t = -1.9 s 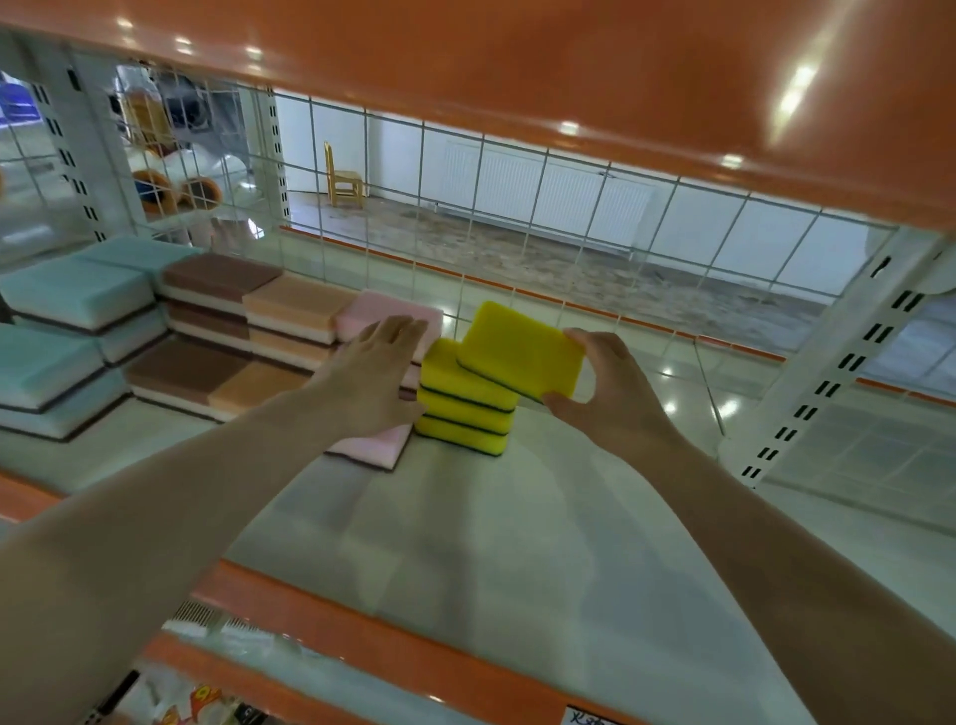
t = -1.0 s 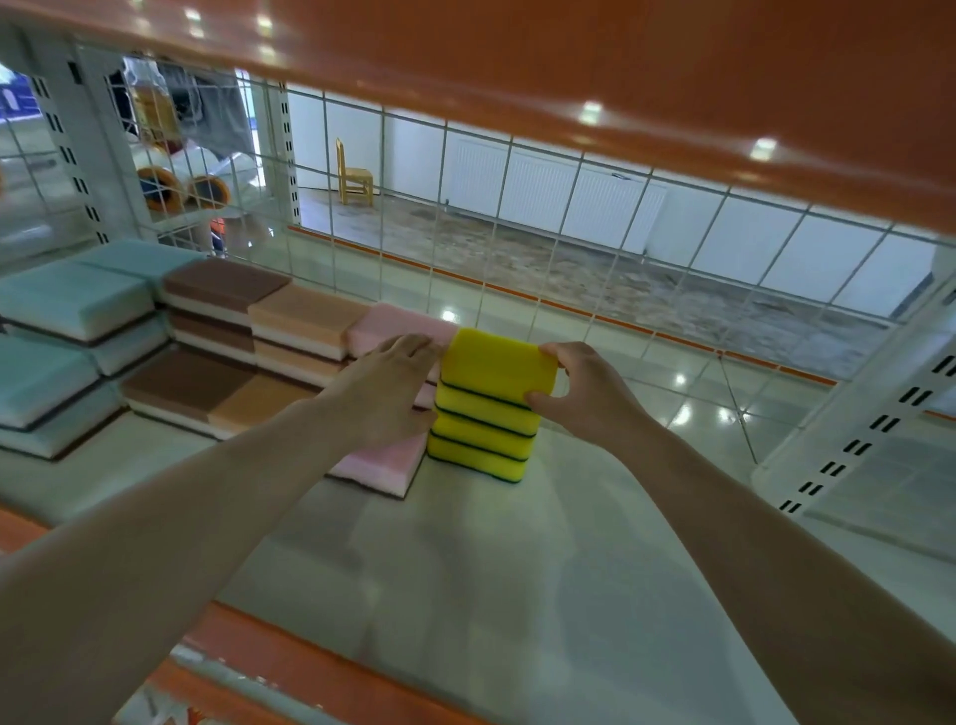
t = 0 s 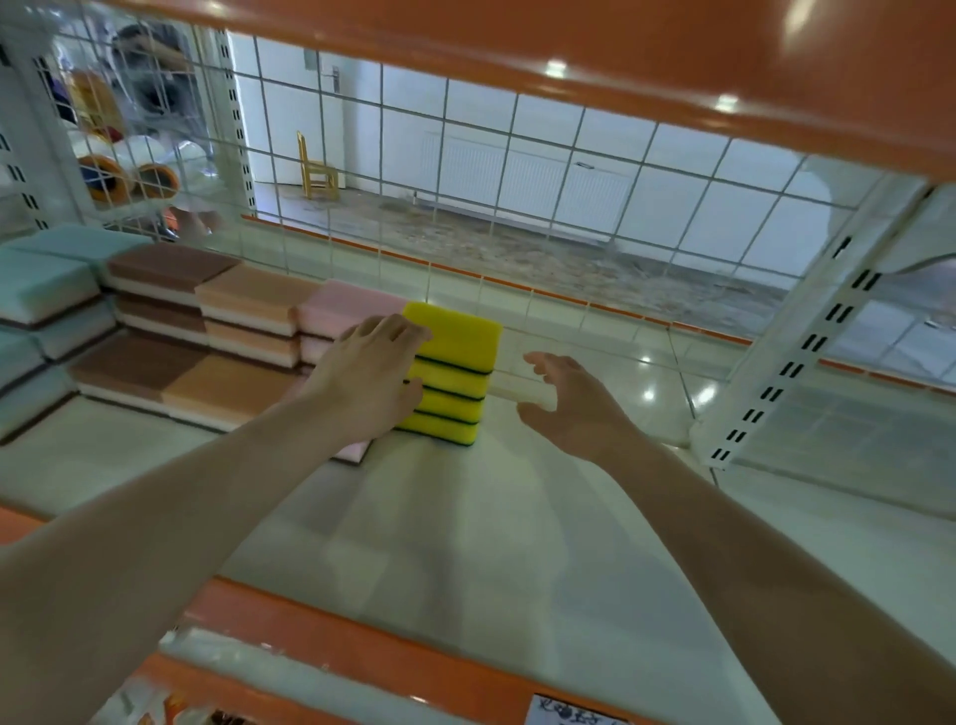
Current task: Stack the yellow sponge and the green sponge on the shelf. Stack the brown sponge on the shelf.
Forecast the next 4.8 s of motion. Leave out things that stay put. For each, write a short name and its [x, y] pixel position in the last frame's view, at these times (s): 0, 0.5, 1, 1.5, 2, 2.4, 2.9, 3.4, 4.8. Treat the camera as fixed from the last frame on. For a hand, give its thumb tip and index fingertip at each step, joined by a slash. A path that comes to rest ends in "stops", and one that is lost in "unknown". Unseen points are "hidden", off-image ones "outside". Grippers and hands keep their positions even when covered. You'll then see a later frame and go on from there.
left hand: [420, 373]/[427, 322] [471, 449]/[475, 405] [487, 518]/[500, 470] [570, 568]/[579, 533] [746, 641]/[751, 596] outside outside outside outside
right hand: [515, 399]/[521, 349] [566, 461]/[563, 410] [588, 508]/[583, 454] [697, 596]/[695, 540] [916, 718]/[908, 645] outside outside outside outside

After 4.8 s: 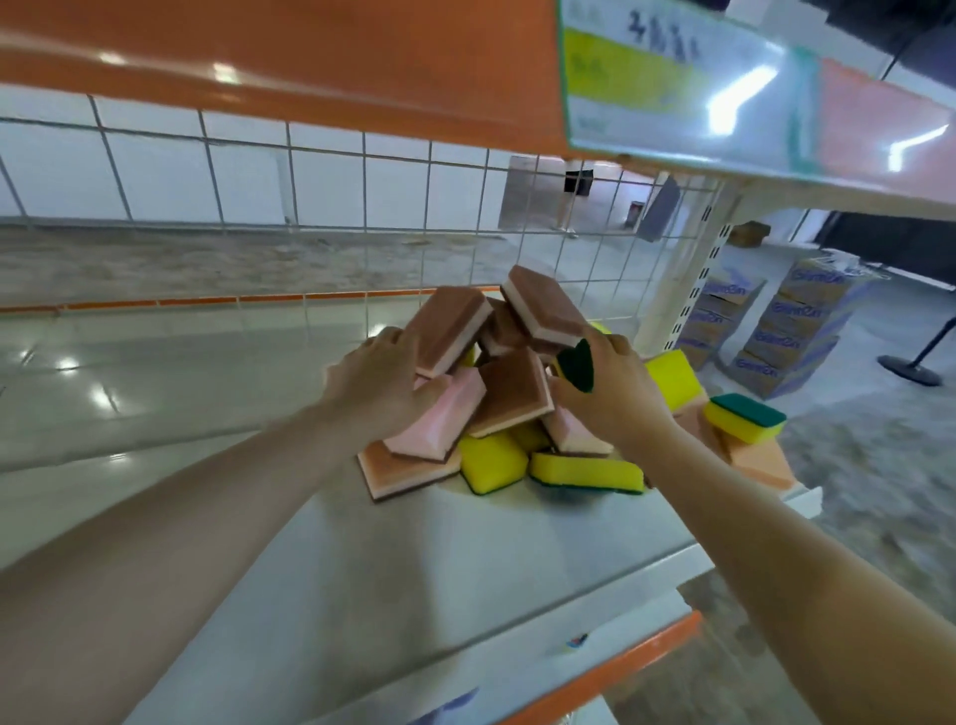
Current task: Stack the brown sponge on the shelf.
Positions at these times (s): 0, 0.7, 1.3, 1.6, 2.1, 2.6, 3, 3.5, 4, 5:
brown sponge: [447, 329] [454, 320] [452, 319] [440, 310] [367, 360] [209, 446] outside outside outside hidden
brown sponge: [542, 305] [537, 301] [537, 298] [542, 294] [472, 316] [338, 391] [163, 491] outside outside hidden
left hand: [449, 370]/[419, 326] [463, 345]/[426, 321] [456, 352]/[416, 324] [438, 353]/[395, 296] [370, 416]/[313, 347] [205, 523]/[128, 434] outside outside unknown
right hand: [548, 372]/[575, 331] [530, 322]/[561, 303] [527, 323]/[567, 301] [536, 328]/[574, 293] [475, 372]/[510, 311] [343, 461]/[379, 369] [163, 597]/[214, 459] outside outside unknown

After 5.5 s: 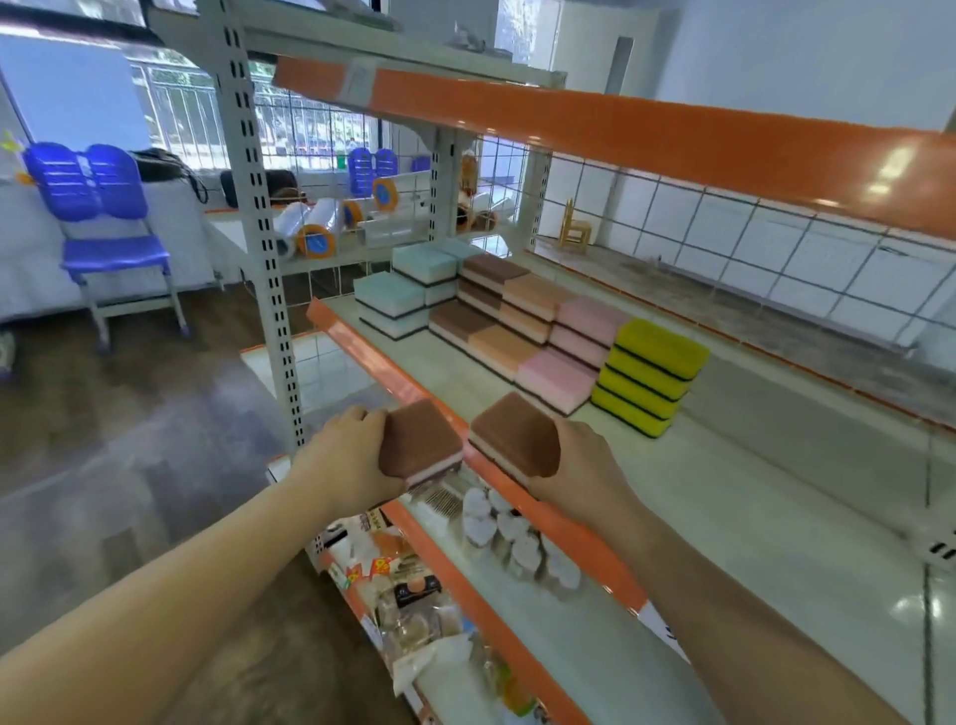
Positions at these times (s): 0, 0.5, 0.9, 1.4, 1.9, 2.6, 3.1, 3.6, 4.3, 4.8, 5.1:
brown sponge: [420, 442] [395, 399] [401, 357] [399, 340] [402, 333] [404, 332] [418, 334] [441, 331] [471, 277] stops
brown sponge: [515, 437] [473, 384] [473, 336] [463, 308] [457, 301] [453, 298] stops
left hand: [412, 475]/[395, 418] [387, 426]/[374, 377] [394, 376]/[383, 338] [391, 354]/[387, 312] [391, 344]/[395, 305] [391, 344]/[402, 299] [400, 345]/[408, 311] [424, 344]/[439, 299] [411, 294]/[414, 251] [430, 290]/[435, 247] [431, 292]/[441, 250]
right hand: [513, 472]/[536, 426] [478, 415]/[499, 373] [480, 361]/[498, 318] [469, 328]/[489, 293] [459, 318]/[480, 290] [458, 312]/[470, 284] [428, 345]/[437, 297] [443, 348]/[450, 301] [469, 288]/[502, 257] [464, 285]/[495, 259] [462, 281]/[493, 260]

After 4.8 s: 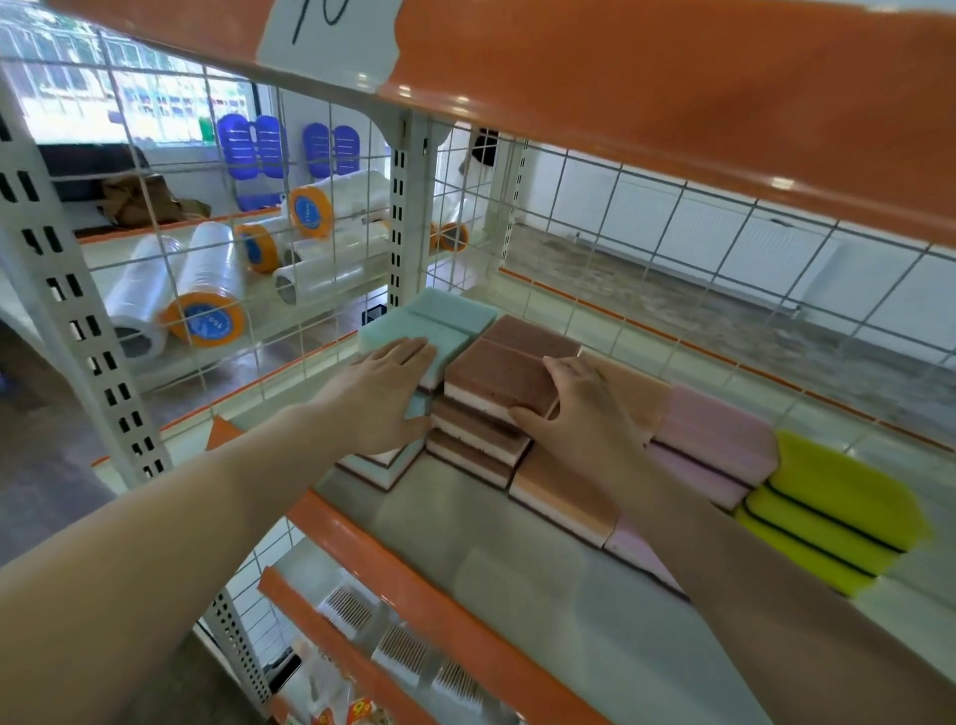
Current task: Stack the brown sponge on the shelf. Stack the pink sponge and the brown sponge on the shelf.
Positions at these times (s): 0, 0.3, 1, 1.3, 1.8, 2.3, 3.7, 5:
left hand: [445, 413]/[440, 328] [445, 413]/[447, 332] [448, 410]/[449, 338] [443, 414]/[442, 343] [466, 472]/[483, 425] [574, 578]/[571, 548] outside unknown
right hand: [506, 401]/[542, 342] [500, 392]/[537, 343] [503, 412]/[531, 347] [514, 428]/[542, 357] [562, 484]/[565, 427] [689, 590]/[683, 548] outside unknown

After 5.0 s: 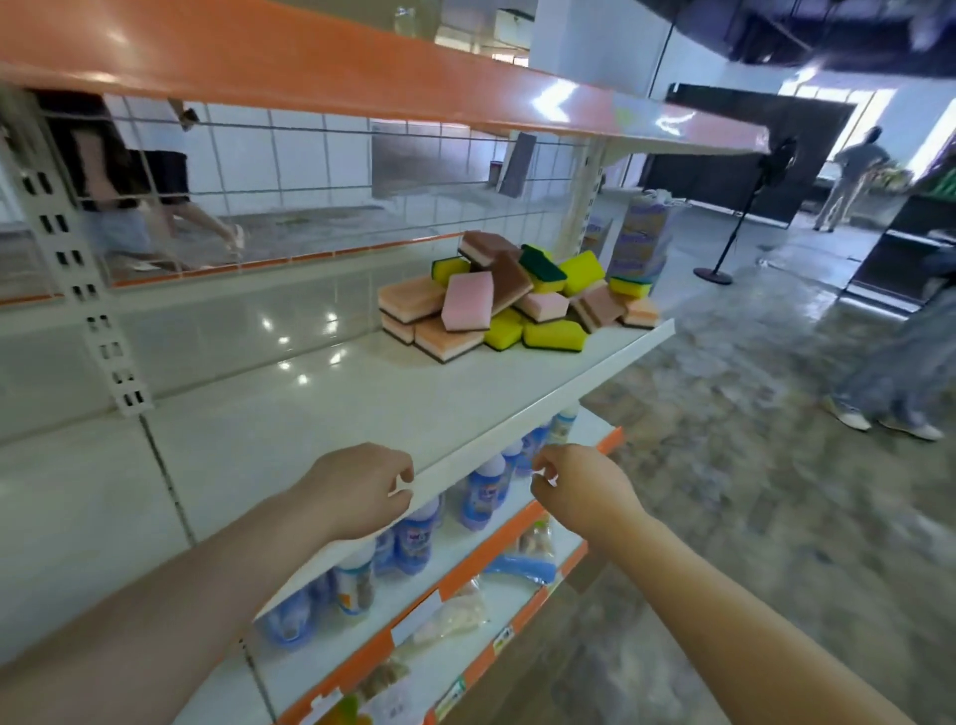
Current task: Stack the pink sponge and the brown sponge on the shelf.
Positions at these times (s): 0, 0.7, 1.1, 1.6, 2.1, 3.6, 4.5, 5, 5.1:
pink sponge: [468, 300] [468, 300] [468, 300] [468, 300] [473, 290] [457, 301] [390, 363] [322, 432] [318, 440]
brown sponge: [508, 281] [508, 281] [508, 281] [508, 281] [508, 281] [501, 290] [455, 345] [409, 383] [399, 389]
left hand: [417, 476]/[420, 460] [505, 422]/[495, 404] [489, 332]/[475, 317] [494, 295]/[469, 270] [498, 295]/[463, 280] [475, 313]/[436, 285] [410, 386]/[358, 339] [350, 460]/[282, 409] [349, 467]/[275, 417]
right hand: [537, 469]/[533, 465] [595, 424]/[588, 419] [569, 361]/[565, 349] [550, 319]/[552, 286] [532, 283]/[528, 249] [516, 298]/[506, 260] [477, 357]/[470, 311] [437, 400]/[420, 331] [430, 407]/[412, 334]

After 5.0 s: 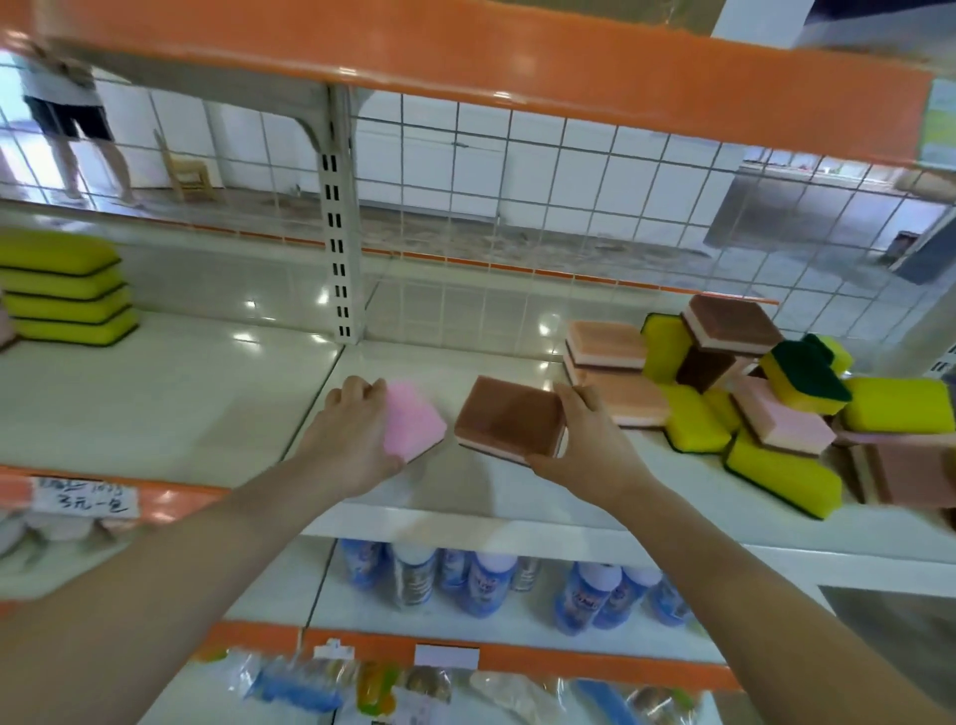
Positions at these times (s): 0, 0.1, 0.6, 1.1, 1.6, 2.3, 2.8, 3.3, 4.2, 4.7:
pink sponge: [409, 420] [400, 425] [354, 462] [225, 507] outside outside outside outside outside outside
brown sponge: [509, 420] [494, 420] [449, 446] [342, 466] [147, 464] outside outside outside outside outside
left hand: [404, 458]/[382, 382] [396, 462]/[371, 385] [353, 506]/[321, 431] [222, 559]/[169, 475] outside outside outside outside outside outside
right hand: [522, 453]/[552, 374] [508, 456]/[539, 373] [473, 488]/[475, 405] [367, 504]/[357, 423] [161, 509]/[167, 413] outside outside outside outside outside

